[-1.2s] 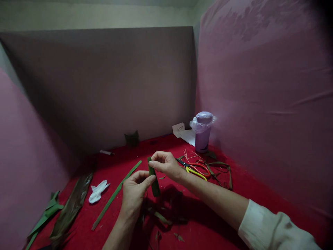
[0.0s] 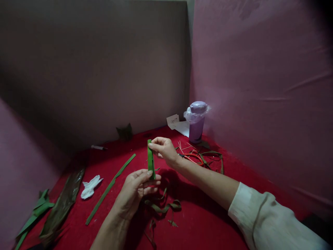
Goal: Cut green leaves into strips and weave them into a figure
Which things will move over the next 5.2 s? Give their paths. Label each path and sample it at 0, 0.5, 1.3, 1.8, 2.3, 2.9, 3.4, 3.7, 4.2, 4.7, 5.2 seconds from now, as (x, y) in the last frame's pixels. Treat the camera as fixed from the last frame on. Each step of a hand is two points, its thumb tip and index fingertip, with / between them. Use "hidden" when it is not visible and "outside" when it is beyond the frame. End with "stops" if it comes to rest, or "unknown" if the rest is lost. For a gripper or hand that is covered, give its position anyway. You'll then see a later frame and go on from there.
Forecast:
folded green leaf strip: (150, 159) (151, 158) (150, 153) (144, 152) (145, 151) (146, 155) (140, 161) (139, 163) (146, 171) (142, 175) (149, 181)
scissors with yellow and red handles: (187, 157) (187, 157) (187, 157) (187, 157) (187, 157) (187, 157) (187, 157) (187, 157) (187, 157) (187, 157) (179, 156)
left hand: (153, 171)/(155, 173) (154, 171)/(153, 174) (150, 168)/(148, 169) (136, 164)/(134, 164) (134, 167)/(134, 166) (135, 168)/(137, 166) (137, 166)/(136, 161) (134, 166)/(133, 165) (131, 164)/(130, 160) (129, 161)/(127, 160) (136, 165)/(135, 164)
right hand: (148, 144)/(153, 147) (150, 144)/(155, 147) (153, 139)/(157, 142) (152, 142)/(157, 144) (152, 142)/(157, 145) (145, 168)/(143, 149) (143, 161)/(145, 162) (140, 163)/(142, 163) (137, 164)/(141, 165) (163, 155)/(164, 156) (179, 157)/(178, 148)

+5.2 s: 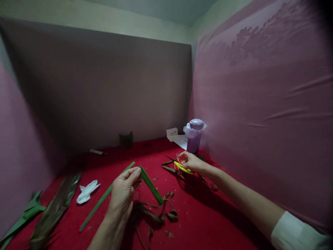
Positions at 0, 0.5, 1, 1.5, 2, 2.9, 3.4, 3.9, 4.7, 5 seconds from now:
folded green leaf strip: (151, 185) (153, 187) (153, 188) (154, 188) (153, 189) (154, 190) (154, 190) (154, 191) (159, 187) (161, 187)
scissors with yellow and red handles: (180, 165) (168, 177) (170, 186) (170, 186) (170, 187) (170, 189) (169, 190) (169, 190) (176, 167) (182, 170)
left hand: (142, 169)/(140, 169) (143, 169)/(142, 170) (147, 171)/(145, 171) (147, 172)/(145, 171) (147, 172)/(144, 172) (147, 172)/(145, 172) (147, 172)/(145, 173) stops
right hand: (178, 168)/(177, 159) (160, 187)/(159, 170) (163, 210)/(160, 183) (162, 200)/(161, 190) (163, 199)/(159, 183) (162, 197)/(163, 193) (161, 212)/(159, 185) (161, 198)/(163, 194) (173, 171)/(170, 170) (160, 174)/(159, 190)

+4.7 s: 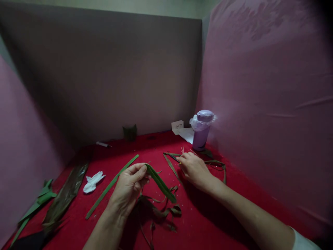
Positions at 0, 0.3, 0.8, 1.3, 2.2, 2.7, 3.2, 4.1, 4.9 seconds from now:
folded green leaf strip: (161, 183) (162, 184) (165, 188) (171, 195) (160, 175) (143, 169) (137, 173) (137, 173) (138, 179)
left hand: (149, 168)/(148, 167) (148, 170)/(148, 168) (150, 172)/(150, 169) (152, 174)/(152, 174) (156, 180)/(158, 177) (136, 171)/(136, 167) unknown
right hand: (176, 166)/(173, 165) (161, 170)/(160, 187) (160, 175)/(164, 185) (160, 187)/(165, 187) (170, 174)/(173, 176) (154, 166)/(152, 166) (150, 168)/(147, 168) (152, 168)/(148, 169) (155, 168)/(149, 169)

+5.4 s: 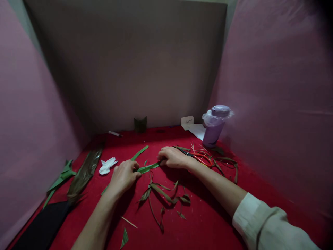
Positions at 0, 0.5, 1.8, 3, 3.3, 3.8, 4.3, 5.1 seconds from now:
woven leaf figure with dangling strips: (156, 190) (156, 190) (155, 179) (164, 190) (163, 190) (159, 186) stops
left hand: (140, 171)/(138, 168) (142, 168)/(141, 169) (154, 162)/(153, 166) (166, 184)/(163, 179) (167, 184)/(162, 181) (162, 180)/(157, 176) (165, 181)/(162, 181) (165, 179)/(161, 182)
right hand: (161, 164)/(159, 161) (158, 164)/(157, 163) (160, 175)/(161, 180) (169, 188)/(171, 190) (169, 186)/(171, 189) (167, 184)/(167, 183) (166, 184)/(169, 189) (169, 164)/(168, 166)

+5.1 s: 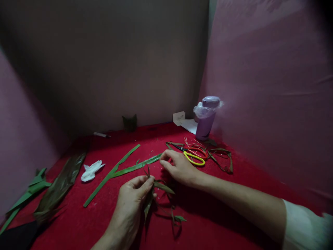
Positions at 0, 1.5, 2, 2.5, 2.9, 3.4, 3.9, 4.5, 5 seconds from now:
folded green leaf strip: (140, 165) (148, 173) (151, 172) (150, 169) (152, 169) (151, 169) (153, 171) stops
woven leaf figure with dangling strips: (155, 187) (149, 183) (153, 179) (155, 181) (157, 180) (159, 182) (160, 183) stops
left hand: (159, 177)/(154, 181) (151, 173)/(149, 171) (152, 173)/(147, 169) (155, 174)/(150, 170) (155, 175)/(150, 171) (156, 176)/(153, 172) (158, 178)/(155, 173) (157, 177)/(153, 173) (159, 179)/(154, 175)
right hand: (162, 161)/(161, 163) (164, 177)/(166, 176) (164, 175)/(167, 178) (166, 174)/(167, 174) (168, 174)/(167, 175) (169, 172)/(168, 173) (169, 175)/(172, 175) stops

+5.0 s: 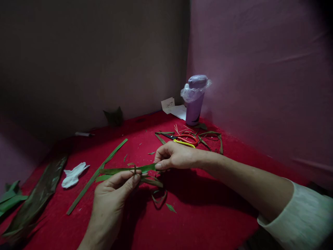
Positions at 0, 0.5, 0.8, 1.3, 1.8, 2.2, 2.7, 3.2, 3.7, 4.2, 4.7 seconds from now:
folded green leaf strip: (134, 170) (134, 170) (134, 171) (142, 160) (135, 160) (120, 170) (117, 175) (118, 172) (112, 178) (109, 180) (111, 177)
left hand: (142, 176)/(138, 172) (141, 174)/(138, 170) (142, 175)/(138, 171) (139, 173)/(137, 168) (143, 178)/(141, 174) (143, 179)/(139, 169) (143, 175)/(140, 166) (142, 175)/(139, 166) (141, 174)/(138, 164) (141, 173)/(138, 167) (141, 173)/(136, 165)
right hand: (156, 168)/(160, 169) (156, 166)/(161, 171) (156, 167)/(159, 170) (153, 160)/(156, 165) (148, 162)/(149, 168) (144, 170)/(146, 174) (147, 170)/(147, 175) (147, 169)/(146, 174) (147, 170)/(146, 175) (150, 172)/(149, 177) (151, 172)/(150, 177)

